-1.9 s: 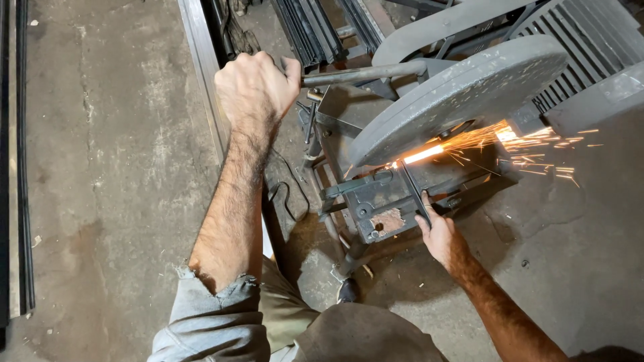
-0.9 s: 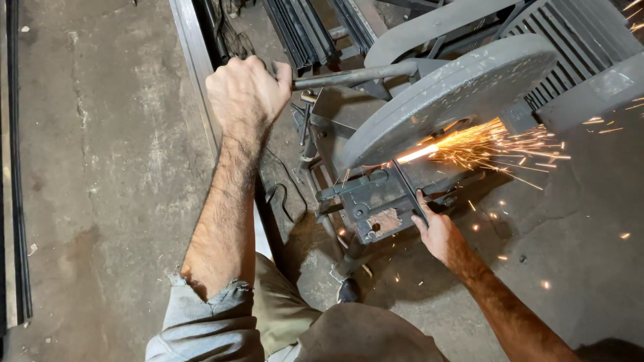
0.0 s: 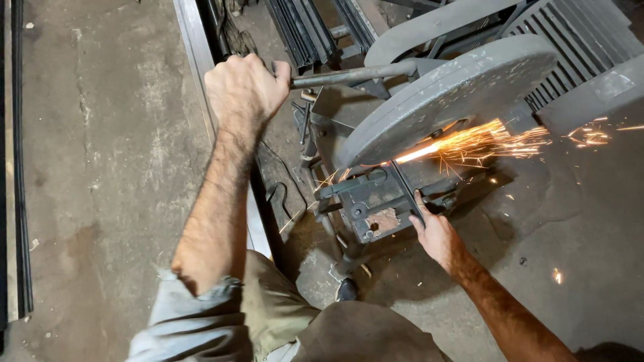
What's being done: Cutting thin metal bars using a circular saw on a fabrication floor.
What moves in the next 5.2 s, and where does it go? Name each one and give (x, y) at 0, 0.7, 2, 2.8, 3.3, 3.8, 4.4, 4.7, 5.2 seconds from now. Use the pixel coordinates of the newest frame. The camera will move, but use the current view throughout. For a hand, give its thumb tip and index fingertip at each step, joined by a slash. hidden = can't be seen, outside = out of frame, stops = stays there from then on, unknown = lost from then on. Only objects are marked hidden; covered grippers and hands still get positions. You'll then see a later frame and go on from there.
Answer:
left hand: (277, 59)/(253, 84) (276, 66)/(245, 71) (270, 54)/(245, 72) (272, 60)/(248, 73) (275, 62)/(246, 76) (276, 64)/(245, 76) (276, 65)/(242, 83) (277, 64)/(244, 81) (275, 64)/(242, 86)

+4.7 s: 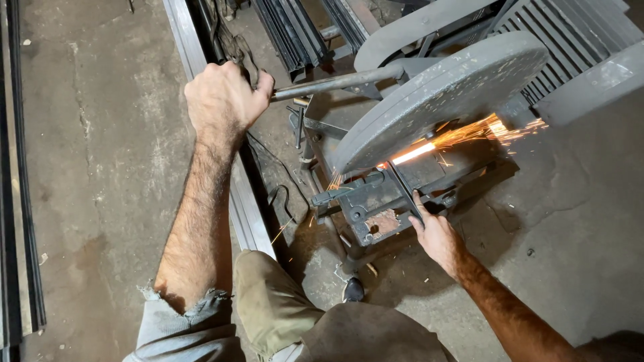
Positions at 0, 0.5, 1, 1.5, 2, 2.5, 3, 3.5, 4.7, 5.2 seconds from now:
left hand: (264, 73)/(233, 92) (262, 73)/(231, 96) (261, 74)/(230, 96) (260, 72)/(230, 94) (259, 74)/(229, 93) (260, 76)/(230, 98) (253, 75)/(225, 103) (259, 75)/(230, 93) stops

